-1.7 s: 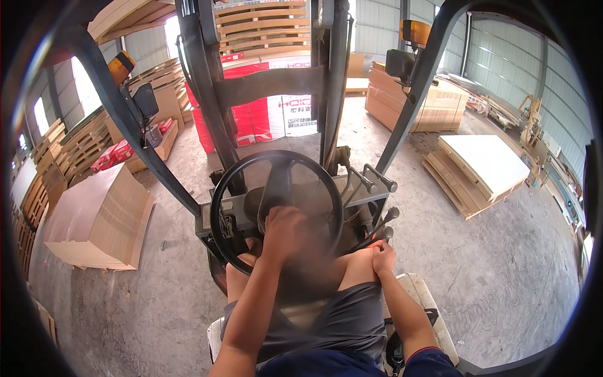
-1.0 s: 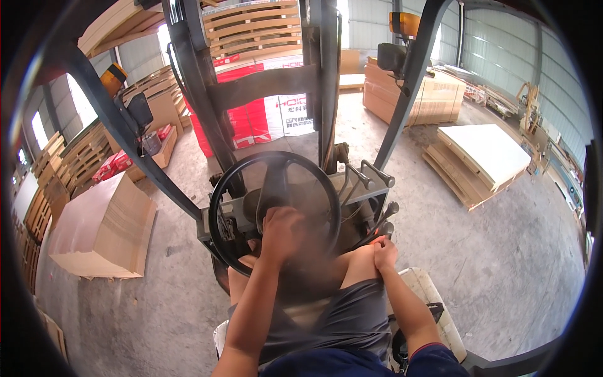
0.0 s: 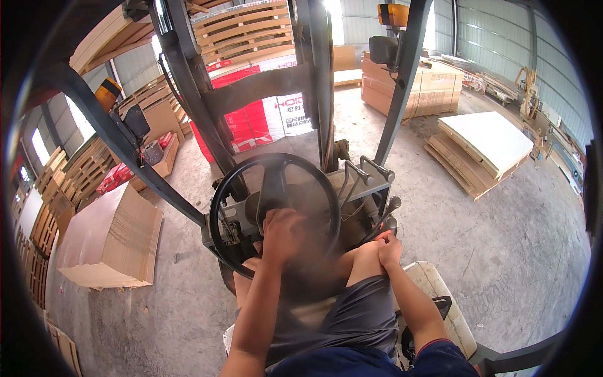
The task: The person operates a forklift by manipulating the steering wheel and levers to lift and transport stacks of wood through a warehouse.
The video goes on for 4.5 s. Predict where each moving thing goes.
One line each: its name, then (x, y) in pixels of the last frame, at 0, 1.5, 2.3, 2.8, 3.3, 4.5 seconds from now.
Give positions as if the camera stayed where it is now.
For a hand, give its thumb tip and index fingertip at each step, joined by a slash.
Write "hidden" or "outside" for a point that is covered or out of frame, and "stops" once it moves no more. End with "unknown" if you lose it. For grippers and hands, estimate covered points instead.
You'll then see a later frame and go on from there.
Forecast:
black steering wheel: (274, 218) (275, 218) (276, 219) (278, 218) (284, 224) (274, 199)
outer hydraulic lever with bent handle: (377, 168) (377, 168) (377, 168) (386, 170) (382, 152) (372, 152)
inner hydraulic lever with bent handle: (357, 171) (357, 171) (357, 171) (357, 171) (357, 171) (339, 142)
left hand: (299, 228)/(302, 218) (301, 227)/(303, 217) (310, 217)/(303, 182) (334, 210)/(336, 184) (338, 290)/(337, 287) (334, 233)/(337, 227)
right hand: (382, 238)/(381, 238) (381, 242)/(381, 242) (362, 246)/(364, 230) (360, 185)/(356, 171) (371, 152)/(372, 152) (349, 144)/(351, 145)

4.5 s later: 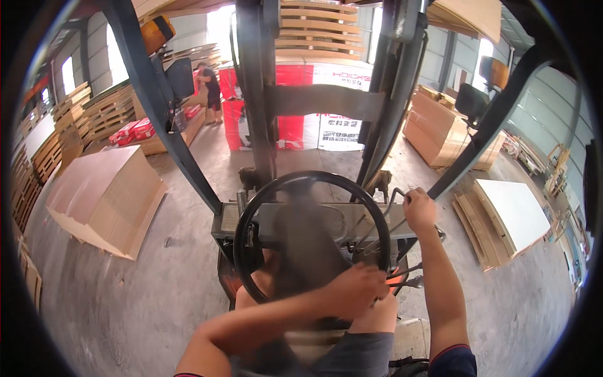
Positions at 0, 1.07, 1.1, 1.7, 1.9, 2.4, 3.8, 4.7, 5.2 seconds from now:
black steering wheel: (312, 243) (311, 159) (313, 156) (313, 130) (313, 125) (310, 122) (311, 109) (314, 105) (312, 110)
outer hydraulic lever with bent handle: (426, 213) (394, 151) (394, 151) (394, 151) (394, 151) (394, 151) (394, 151) (351, 91) (369, 109)
inner hydraulic lever with bent handle: (402, 195) (374, 135) (375, 134) (366, 120) (363, 115) (357, 107) (349, 99) (353, 94) (353, 94)
left hand: (371, 303)/(377, 298) (355, 161)/(355, 158) (351, 144)/(350, 143) (296, 152)/(293, 149) (319, 154)/(317, 151) (284, 115)/(282, 113) (337, 103)/(337, 102) (297, 99)/(295, 98) (309, 88)/(307, 87)
right hand: (406, 197)/(407, 198) (380, 142)/(381, 144) (377, 140)/(379, 142) (369, 124)/(370, 125) (365, 119)/(365, 121) (356, 110)/(356, 111) (347, 98)/(348, 100) (354, 100)/(355, 101) (366, 108)/(368, 108)

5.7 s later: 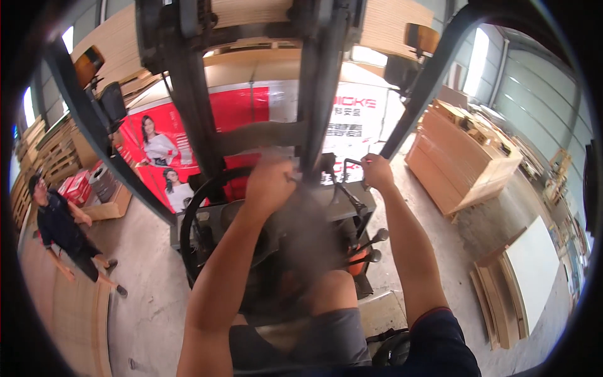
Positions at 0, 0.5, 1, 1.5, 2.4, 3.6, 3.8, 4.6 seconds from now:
black steering wheel: (253, 239) (254, 237) (255, 237) (254, 234) (253, 228) (262, 216) (252, 220) (249, 220)
outer hydraulic lever with bent handle: (371, 170) (369, 169) (369, 169) (370, 168) (359, 187) (352, 164) (356, 172) (371, 176)
left hand: (290, 181)/(287, 176) (285, 175)/(282, 171) (275, 170)/(270, 167) (260, 170)/(255, 165) (220, 182)/(214, 180) (229, 174)/(223, 172) (226, 174)/(220, 173) (313, 194)/(311, 194)
right hand: (365, 160)/(364, 161) (366, 158)/(367, 157) (369, 157)/(370, 156) (364, 160)/(364, 161) (349, 195)/(353, 189) (348, 159)/(350, 159) (351, 170)/(353, 170) (366, 167)/(366, 170)

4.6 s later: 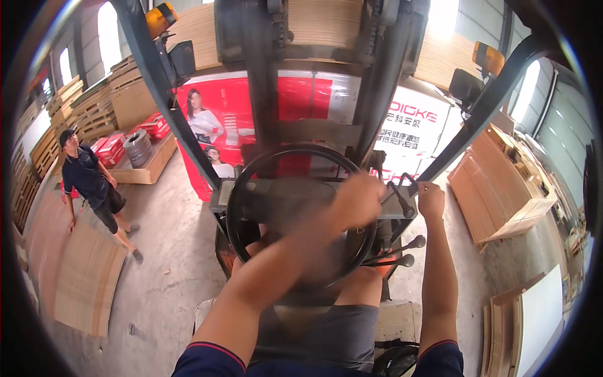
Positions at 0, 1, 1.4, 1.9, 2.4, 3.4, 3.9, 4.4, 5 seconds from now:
outer hydraulic lever with bent handle: (427, 193) (421, 179) (418, 174) (424, 177) (424, 208) (424, 208) (444, 202) (457, 172) (460, 177)
inner hydraulic lever with bent handle: (409, 180) (409, 180) (409, 180) (409, 180) (396, 173) (397, 169) (413, 190) stops
left hand: (373, 202)/(371, 202) (258, 253)/(258, 249) (263, 263)/(262, 258) (267, 264)/(267, 259) (271, 266)/(271, 261) (269, 263)/(270, 258) (280, 278)/(279, 278) (278, 279)/(277, 280) (286, 284)/(282, 286)
right hand: (422, 183)/(421, 185) (416, 173)/(416, 176) (413, 165)/(414, 169) (412, 170)/(414, 173) (398, 178)/(397, 175) (397, 175)/(398, 174) (436, 192)/(437, 191) (449, 167)/(448, 168) (452, 169)/(450, 170)

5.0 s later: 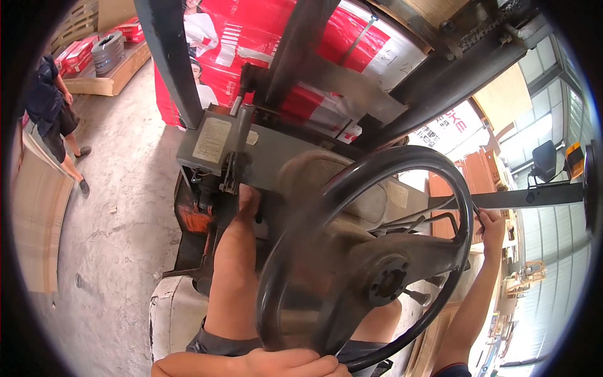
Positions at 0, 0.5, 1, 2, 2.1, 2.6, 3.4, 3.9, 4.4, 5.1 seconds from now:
black steering wheel: (367, 264) (372, 268) (372, 269) (381, 273) (380, 272) (383, 273) (378, 273) (377, 271) (373, 268) (371, 273)
outer hydraulic lever with bent handle: (484, 221) (470, 258) (470, 258) (494, 223) (494, 222) (495, 234) hidden hidden (488, 240) (489, 233)
left hand: (337, 374)/outside (346, 373)/(348, 376) (347, 375)/outside outside outside outside outside outside outside outside
right hand: (482, 210)/(477, 208) (447, 269)/(450, 263) (448, 268)/(449, 268) (490, 207)/(488, 212) (490, 207)/(488, 212) (489, 220)/(485, 226) (450, 278)/(452, 272) (456, 276)/(460, 264) (494, 227)/(484, 227) (495, 218)/(484, 221)

